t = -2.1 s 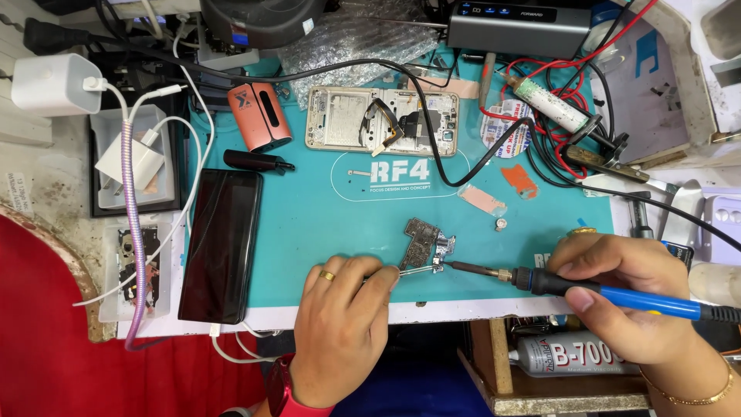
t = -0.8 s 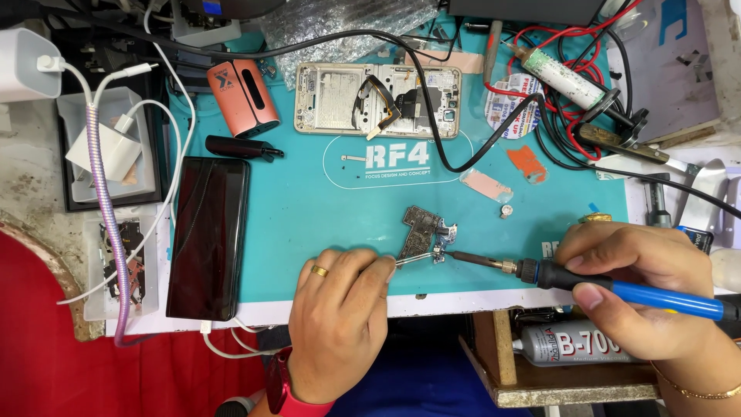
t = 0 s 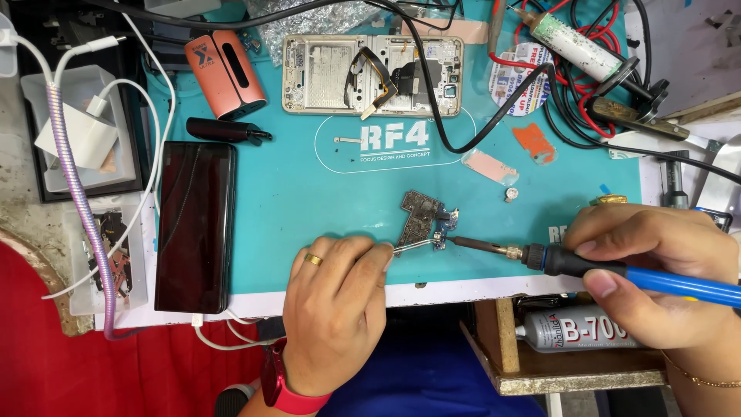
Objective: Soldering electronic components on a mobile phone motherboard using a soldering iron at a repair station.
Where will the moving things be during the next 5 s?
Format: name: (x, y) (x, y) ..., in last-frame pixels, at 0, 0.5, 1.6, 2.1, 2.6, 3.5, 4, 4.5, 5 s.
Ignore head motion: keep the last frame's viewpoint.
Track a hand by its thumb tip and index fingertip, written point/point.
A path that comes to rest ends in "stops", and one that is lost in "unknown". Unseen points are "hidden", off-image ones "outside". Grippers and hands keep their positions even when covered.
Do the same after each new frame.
left hand: (374, 254)/(388, 251) (374, 253)/(388, 250) (359, 254)/(383, 254) stops

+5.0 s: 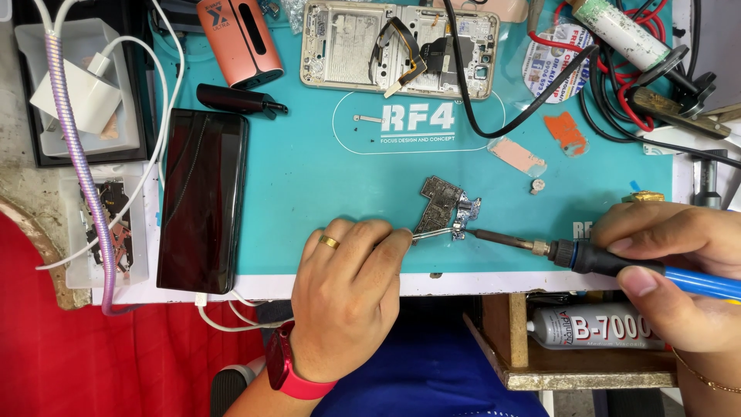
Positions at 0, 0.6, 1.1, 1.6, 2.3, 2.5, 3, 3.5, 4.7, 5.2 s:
left hand: (377, 243)/(404, 240) (392, 240)/(402, 241) (379, 239)/(404, 239) (377, 241)/(404, 240) (377, 240)/(404, 240) (378, 240)/(403, 239) (388, 237)/(403, 239) (376, 239)/(404, 239) stops
right hand: (629, 272)/(632, 255) (643, 268)/(646, 249) (622, 268)/(628, 251) (627, 268)/(631, 251) (619, 267)/(623, 248) (625, 267)/(629, 250) (634, 264)/(635, 251) (634, 264)/(637, 251) (632, 268)/(632, 252) (631, 268)/(632, 254)

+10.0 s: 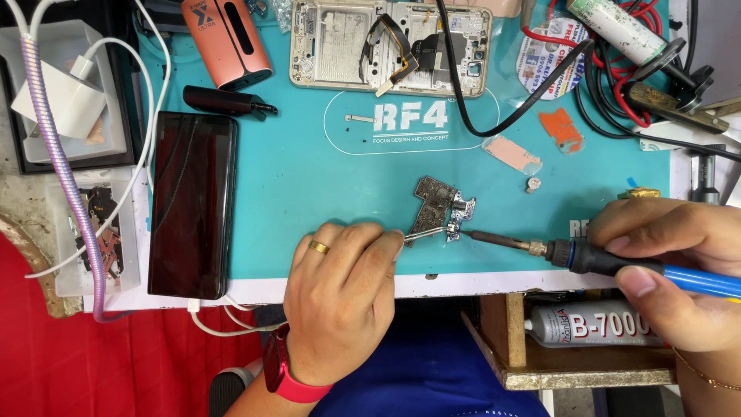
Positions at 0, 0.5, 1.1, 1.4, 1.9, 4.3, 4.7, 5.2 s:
blue-handled soldering iron: (602, 261) (603, 261) (659, 235) (656, 237) (663, 235) (661, 197) (661, 253) (650, 260)
metal tweezers: (405, 239) (405, 239) (388, 265) (396, 261) (415, 256) (152, 320) (400, 264) (412, 250)
small blue circuit board: (459, 218) (459, 218) (459, 218) (459, 218) (475, 219) (458, 258) (483, 244) (484, 236)
left hand: (381, 240)/(397, 241) (378, 241)/(398, 240) (377, 271)/(380, 261) (389, 268)/(394, 261) (403, 266)/(407, 263) (158, 343)/(170, 313) (394, 264)/(391, 262) (399, 248)/(405, 247)
right hand: (627, 269)/(630, 253) (627, 271)/(630, 254) (700, 249)/(693, 223) (696, 250)/(693, 225) (704, 249)/(700, 224) (663, 225)/(647, 207) (700, 257)/(687, 242) (690, 262)/(672, 250)

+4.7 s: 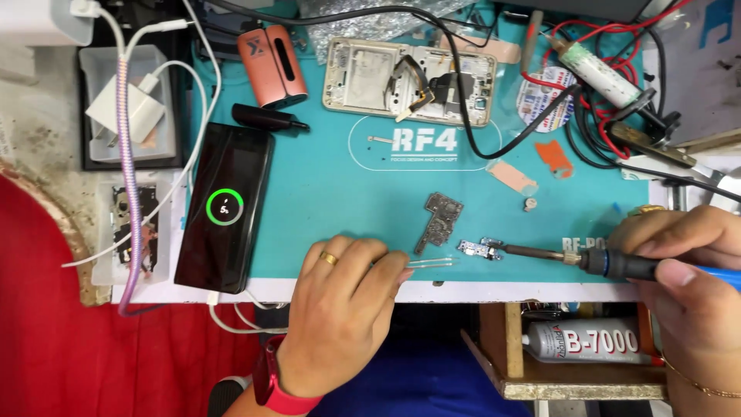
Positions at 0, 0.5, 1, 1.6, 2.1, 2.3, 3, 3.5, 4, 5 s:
blue-handled soldering iron: (634, 266) (625, 272) (621, 273) (640, 281) (641, 297) (645, 295) (661, 309) (651, 306) (656, 304) (650, 300)
metal tweezers: (408, 265) (416, 256) (414, 258) (405, 248) (401, 250) (374, 219) hidden hidden hidden (352, 216)
flux syringe with black plunger: (608, 83) (608, 83) (608, 83) (608, 83) (608, 83) (608, 83) (608, 83) (658, 37) outside (390, 252)
left hand: (402, 265)/(400, 264) (406, 253)/(412, 252) (405, 253)/(408, 255) (394, 247)/(396, 244) (387, 249)/(394, 246) (364, 231)/(368, 218) (620, 49)/(654, 65) (608, 90)/(653, 95) outside (301, 240)/(379, 270)
right hand: (666, 269)/(656, 258) (657, 273)/(644, 264) (652, 275)/(638, 262) (672, 292)/(662, 272) (674, 308)/(663, 287) (679, 306)/(668, 284) (692, 314)/(676, 305) (687, 311)/(674, 301) (691, 309)/(676, 296) (689, 308)/(673, 291)

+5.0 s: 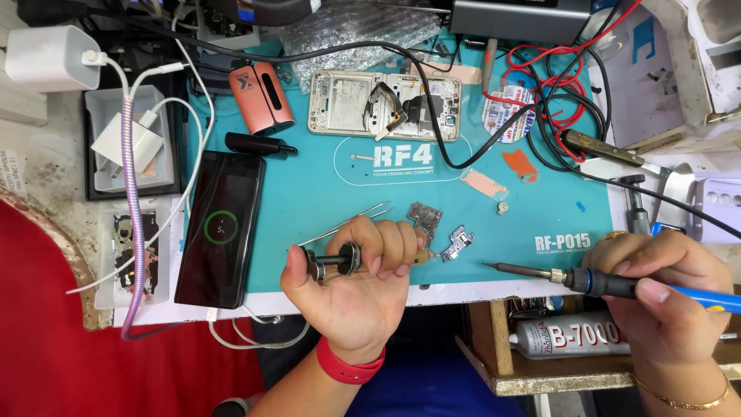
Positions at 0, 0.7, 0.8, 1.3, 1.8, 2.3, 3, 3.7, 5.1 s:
flux syringe with black plunger: (376, 256) (383, 256) (383, 256) (383, 256) (382, 256) (375, 264) (393, 258) (390, 258) (386, 257)
left hand: (296, 248)/(367, 272) (302, 249)/(372, 274) (303, 249)/(374, 274) (304, 250)/(373, 273) (301, 249)/(373, 271) (284, 259)/(367, 284) (318, 253)/(390, 275) (316, 253)/(388, 275) (305, 255)/(381, 275)

